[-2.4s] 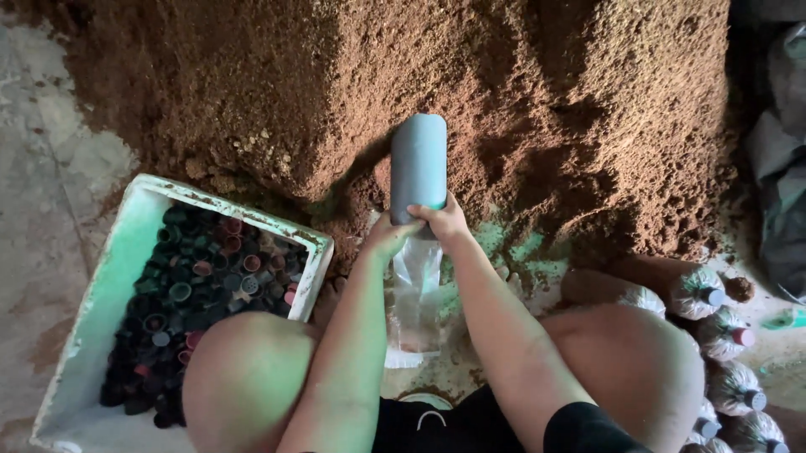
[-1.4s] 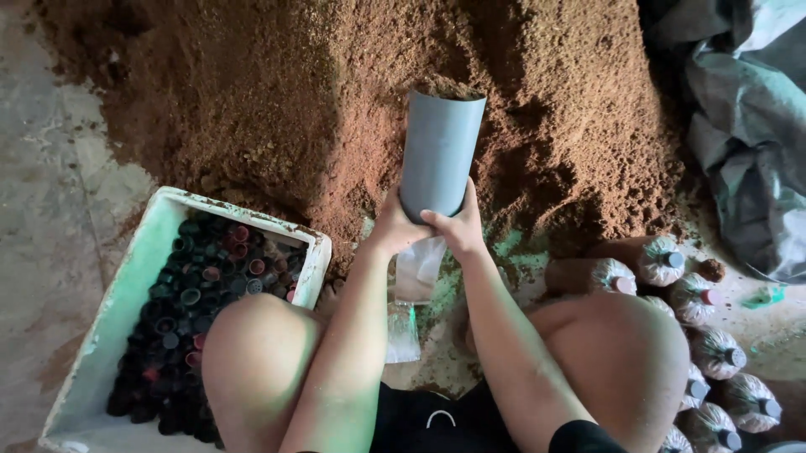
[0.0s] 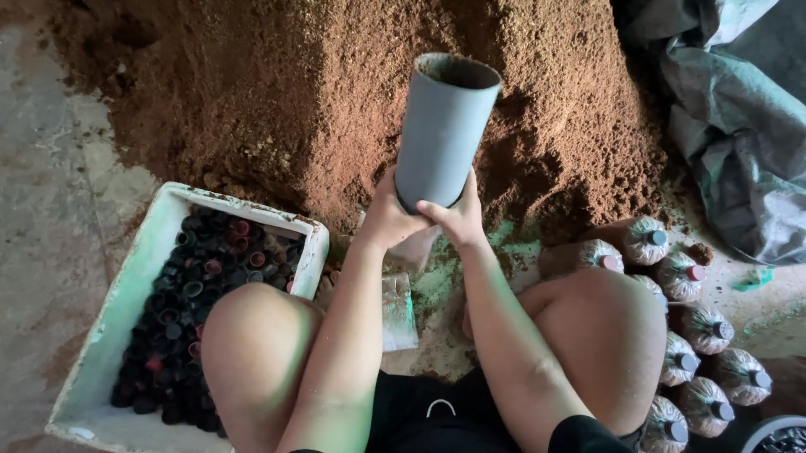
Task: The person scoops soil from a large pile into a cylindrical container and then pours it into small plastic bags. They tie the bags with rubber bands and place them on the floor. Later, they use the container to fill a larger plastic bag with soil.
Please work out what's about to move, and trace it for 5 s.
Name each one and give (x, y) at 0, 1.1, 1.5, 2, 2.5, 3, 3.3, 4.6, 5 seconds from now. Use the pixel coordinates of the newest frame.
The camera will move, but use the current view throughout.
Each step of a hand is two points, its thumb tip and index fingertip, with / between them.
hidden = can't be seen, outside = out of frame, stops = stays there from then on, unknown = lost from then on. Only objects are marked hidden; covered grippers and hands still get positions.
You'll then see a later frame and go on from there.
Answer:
gray cylindrical scoop tube: (445, 133) (406, 221) (399, 199) (401, 178) (402, 159) (414, 146) (442, 142) (406, 166) (413, 237)
clear plastic bag: (414, 248) (413, 300) (405, 277) (404, 262) (403, 253) (409, 242) hidden (420, 272) (419, 286)
left hand: (441, 218)/(414, 168) (425, 256)/(399, 256) (415, 228)/(399, 229) (418, 211)/(393, 199) (420, 202)/(394, 191) (428, 195)/(393, 166) (448, 204)/(401, 153) (426, 207)/(396, 215) (432, 250)/(405, 270)
right hand: (401, 203)/(454, 153) (401, 247)/(414, 257) (395, 232)/(406, 231) (387, 216)/(404, 201) (391, 193)/(406, 184) (400, 194)/(423, 156) (478, 168)/(460, 156) (410, 220)/(426, 194) (424, 251)/(425, 277)

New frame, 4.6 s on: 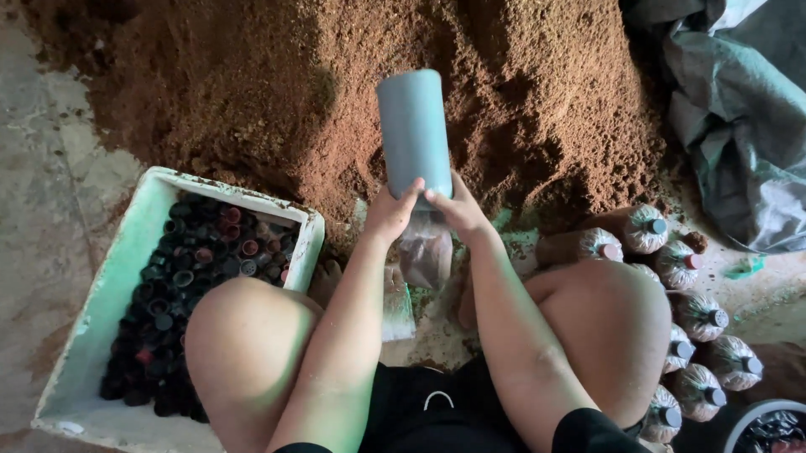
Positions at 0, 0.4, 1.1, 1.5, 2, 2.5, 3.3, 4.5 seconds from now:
gray cylindrical scoop tube: (414, 136) (418, 214) (425, 189) (419, 189) (422, 165) (439, 116) (458, 134) (418, 147)
clear plastic bag: (426, 249) (423, 265) (425, 263) (425, 261) (419, 249) (429, 207) (430, 225) (417, 263)
left hand: (436, 178)/(402, 189) (439, 226)/(408, 249) (442, 210)/(417, 228) (434, 212)/(412, 221) (447, 187)/(420, 187) (452, 153)/(422, 146) (462, 198)/(420, 151) (445, 211)/(402, 189)
right hand: (417, 194)/(433, 168) (429, 229)/(428, 257) (437, 213)/(433, 229) (424, 214)/(431, 219) (419, 194)/(429, 192) (437, 147)/(443, 150) (498, 157)/(470, 152) (417, 217)/(427, 184)

